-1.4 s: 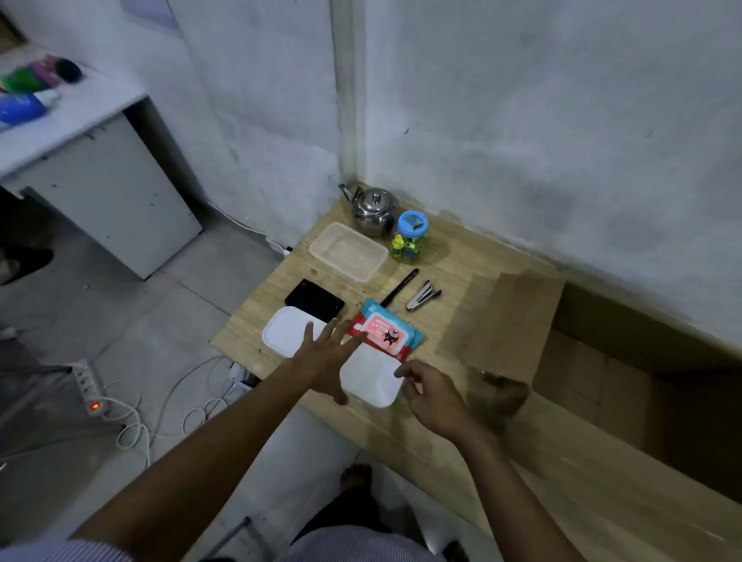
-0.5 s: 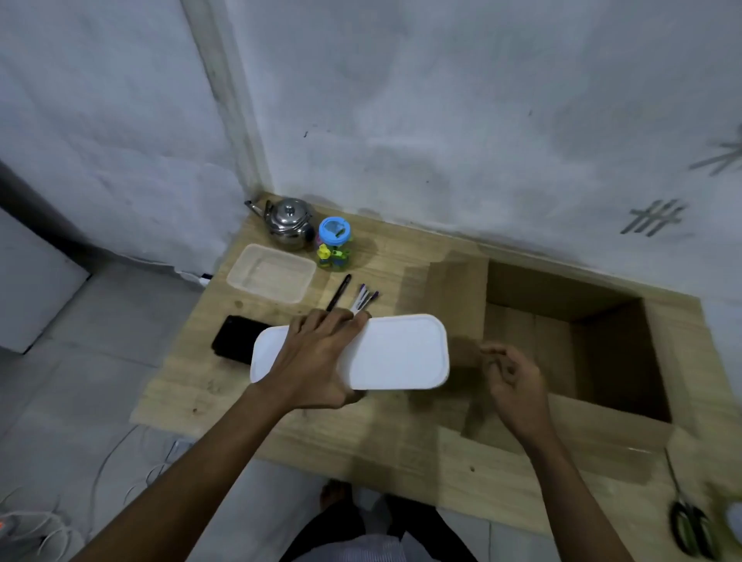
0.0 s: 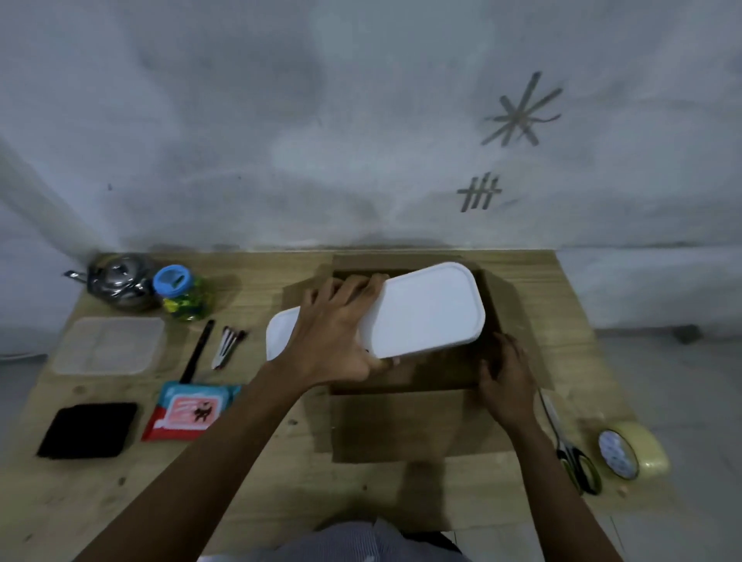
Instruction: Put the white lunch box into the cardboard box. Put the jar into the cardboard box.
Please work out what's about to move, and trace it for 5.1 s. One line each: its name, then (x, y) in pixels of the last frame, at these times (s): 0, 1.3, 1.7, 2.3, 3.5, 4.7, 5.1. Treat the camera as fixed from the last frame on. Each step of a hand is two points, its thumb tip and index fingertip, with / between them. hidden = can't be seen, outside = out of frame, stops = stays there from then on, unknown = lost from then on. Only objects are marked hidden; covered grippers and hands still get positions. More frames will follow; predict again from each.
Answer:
white lunch box: (376, 320) (414, 371) stops
jar with blue lid: (181, 292) (181, 292) (181, 292) (181, 292) (214, 261) (460, 325) (463, 331)
left hand: (394, 362)/(381, 279) (438, 372)/(428, 344) (406, 359)/(397, 347) (248, 345)/(245, 332) (216, 273)/(204, 232) (453, 335)/(476, 314) (456, 340)/(480, 317)
right hand: (484, 364)/(492, 340) (520, 364)/(514, 352) (450, 369)/(453, 347) (289, 336)/(289, 310) (294, 331)/(293, 320) (500, 365)/(505, 336) (498, 367)/(486, 364)

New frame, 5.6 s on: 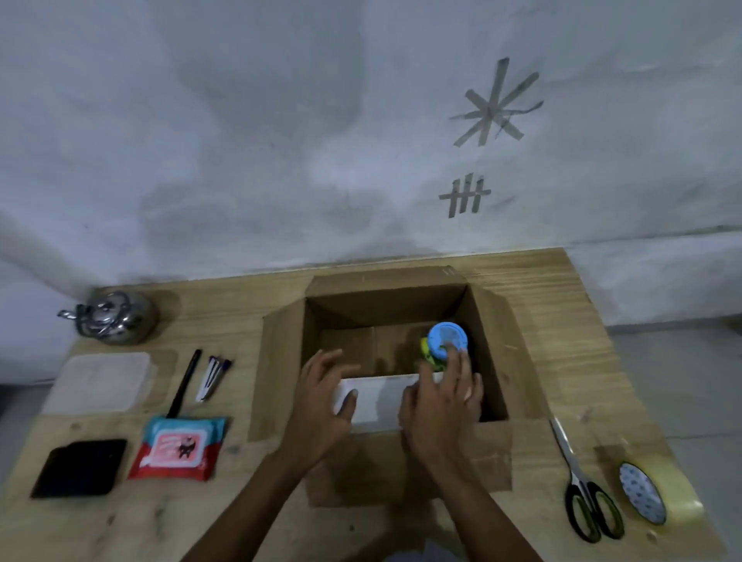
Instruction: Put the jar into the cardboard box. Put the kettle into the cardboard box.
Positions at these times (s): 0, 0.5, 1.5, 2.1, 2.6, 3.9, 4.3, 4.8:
steel kettle: (118, 317) (118, 317) (132, 316) (169, 294) (289, 293) (380, 323) (391, 335) (390, 341)
left hand: (358, 393)/(357, 369) (200, 393)/(199, 373) (121, 331)/(110, 331) (140, 315)/(130, 302) (254, 322)/(233, 317) (396, 336)/(362, 290) (407, 366)/(380, 297) (407, 364)/(381, 310)
right hand: (411, 400)/(421, 373) (261, 371)/(259, 334) (275, 377)/(285, 354) (256, 369)/(271, 353) (326, 294)/(309, 306) (408, 352)/(422, 323) (479, 371)/(500, 345) (477, 369)/(495, 345)

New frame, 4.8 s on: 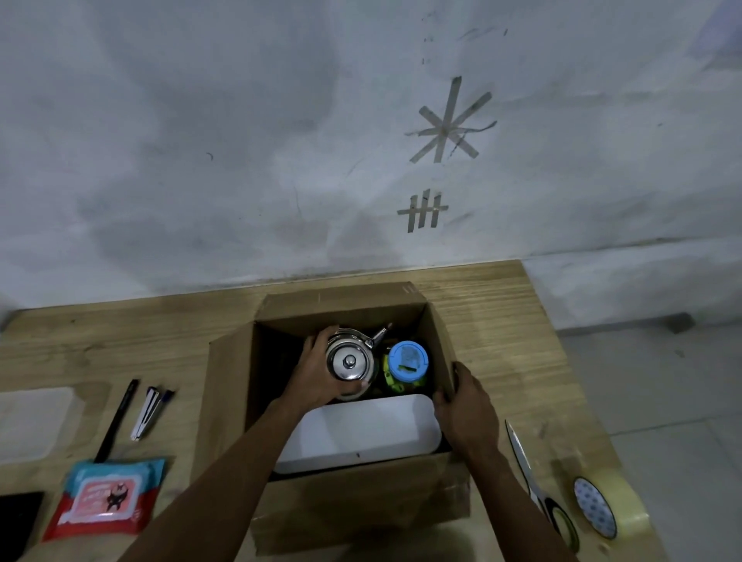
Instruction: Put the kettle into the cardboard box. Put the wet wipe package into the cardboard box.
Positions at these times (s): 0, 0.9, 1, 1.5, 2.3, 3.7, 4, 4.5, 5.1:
red and blue wet wipe package: (106, 498) (106, 498) (106, 498) (106, 498) (112, 495) (226, 404) (282, 381) (300, 354) (290, 369)
left hand: (365, 391)/(339, 332) (365, 401)/(316, 337) (357, 401)/(319, 342) (230, 448)/(232, 428) (77, 512)/(78, 502) (209, 410)/(212, 387) (265, 382)/(256, 366) (296, 385)/(263, 337) (321, 402)/(287, 383)
right hand: (437, 393)/(455, 366) (434, 395)/(453, 372) (438, 398)/(454, 374) (284, 442)/(296, 408) (222, 460)/(233, 434) (249, 413)/(255, 404) (297, 388)/(307, 382) (317, 355)/(318, 353) (301, 352)/(289, 342)

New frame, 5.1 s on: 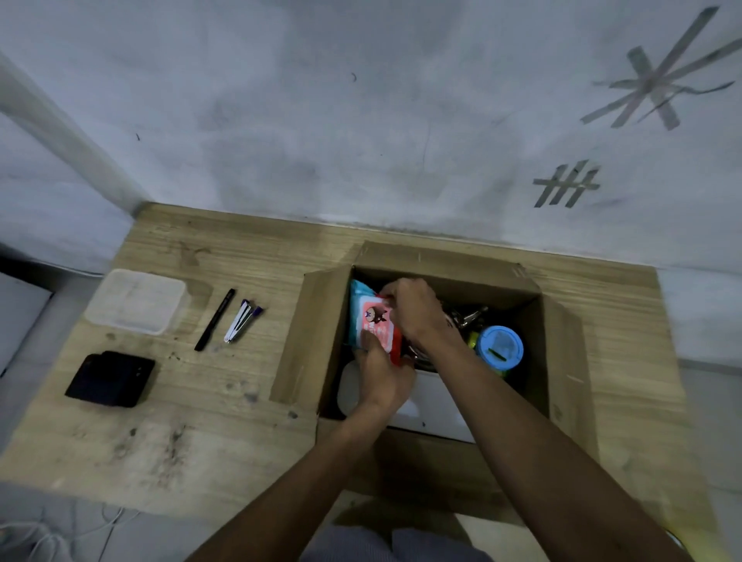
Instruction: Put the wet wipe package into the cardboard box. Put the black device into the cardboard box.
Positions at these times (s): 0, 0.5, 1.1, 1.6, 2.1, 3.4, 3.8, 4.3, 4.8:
steel kettle: (446, 333) (446, 333) (446, 333) (430, 330) (429, 330) (420, 335) stops
left hand: (402, 363)/(370, 334) (395, 355)/(376, 337) (386, 349)/(385, 302) (399, 340)/(395, 304) (394, 332)/(386, 311) (395, 349)/(403, 319) (329, 389)/(324, 379) (150, 371)/(147, 367) (136, 392)/(110, 378)
right hand: (392, 308)/(381, 294) (390, 301)/(386, 293) (405, 317)/(410, 302) (407, 352)/(426, 324) (402, 350)/(421, 322) (431, 370)/(444, 346) (322, 364)/(321, 341) (247, 399)/(295, 342) (254, 395)/(293, 346)

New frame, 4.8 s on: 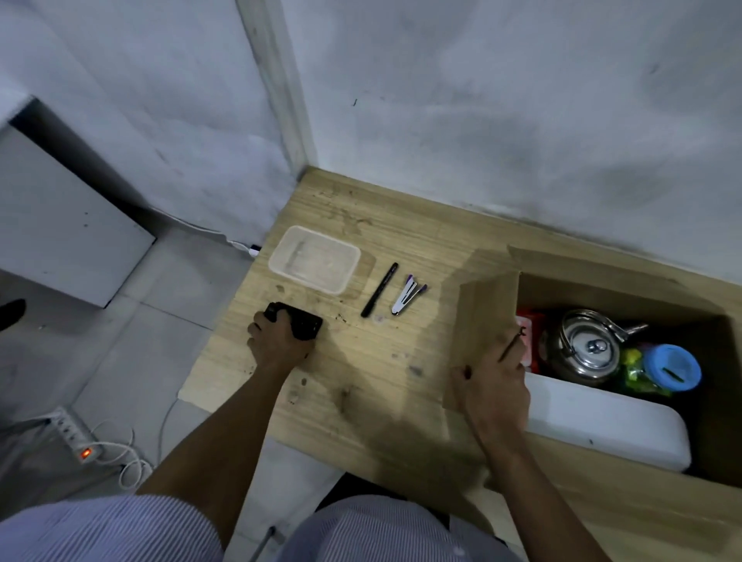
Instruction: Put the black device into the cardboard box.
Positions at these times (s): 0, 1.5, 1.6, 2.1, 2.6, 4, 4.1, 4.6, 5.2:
flat black device: (293, 322) (542, 320) (542, 322) (530, 327) (530, 329) (520, 329) (519, 328) (524, 327) (535, 322)
left hand: (313, 345)/(288, 327) (508, 411)/(486, 350) (507, 411)/(486, 350) (509, 411)/(489, 350) (510, 410)/(488, 351) (515, 355)/(493, 332) (515, 354)/(493, 330) (509, 342)/(493, 316) (512, 345)/(495, 316)
right hand: (460, 370)/(511, 330) (535, 319)/(568, 310) (534, 322)/(569, 316) (532, 314)/(529, 337) (520, 321)/(515, 332) (521, 361)/(518, 320) (518, 357)/(517, 318) (522, 347)/(518, 311) (534, 345)/(522, 324)

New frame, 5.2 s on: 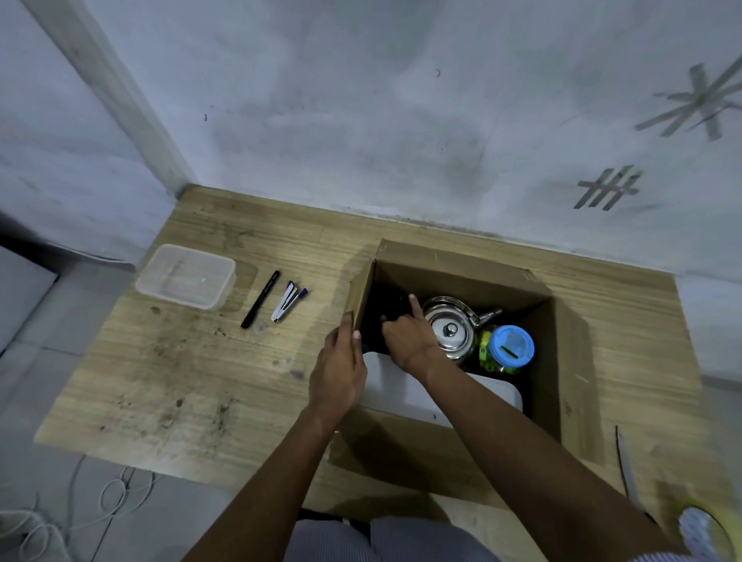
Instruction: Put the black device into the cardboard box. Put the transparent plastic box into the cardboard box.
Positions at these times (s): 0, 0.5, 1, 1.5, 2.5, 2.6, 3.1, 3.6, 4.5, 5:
transparent plastic box: (185, 276) (185, 276) (185, 276) (179, 273) (349, 293) (371, 309) (486, 374) (474, 387) (480, 388) (469, 389)
left hand: (358, 334)/(347, 309) (357, 331)/(351, 311) (281, 354)/(297, 348) (206, 299)/(186, 298) (307, 304)/(315, 315) (330, 312)/(332, 324) (389, 336)/(400, 334) (354, 357)/(370, 313) (362, 343)/(364, 302) (282, 326)/(282, 318)
right hand: (394, 333)/(387, 314) (372, 343)/(374, 324) (330, 340)/(363, 308) (336, 340)/(366, 308) (366, 313)/(379, 303) (391, 325)/(416, 315) (520, 388)/(563, 394) (509, 418)/(554, 428) (425, 382)/(488, 354) (316, 341)/(362, 314)

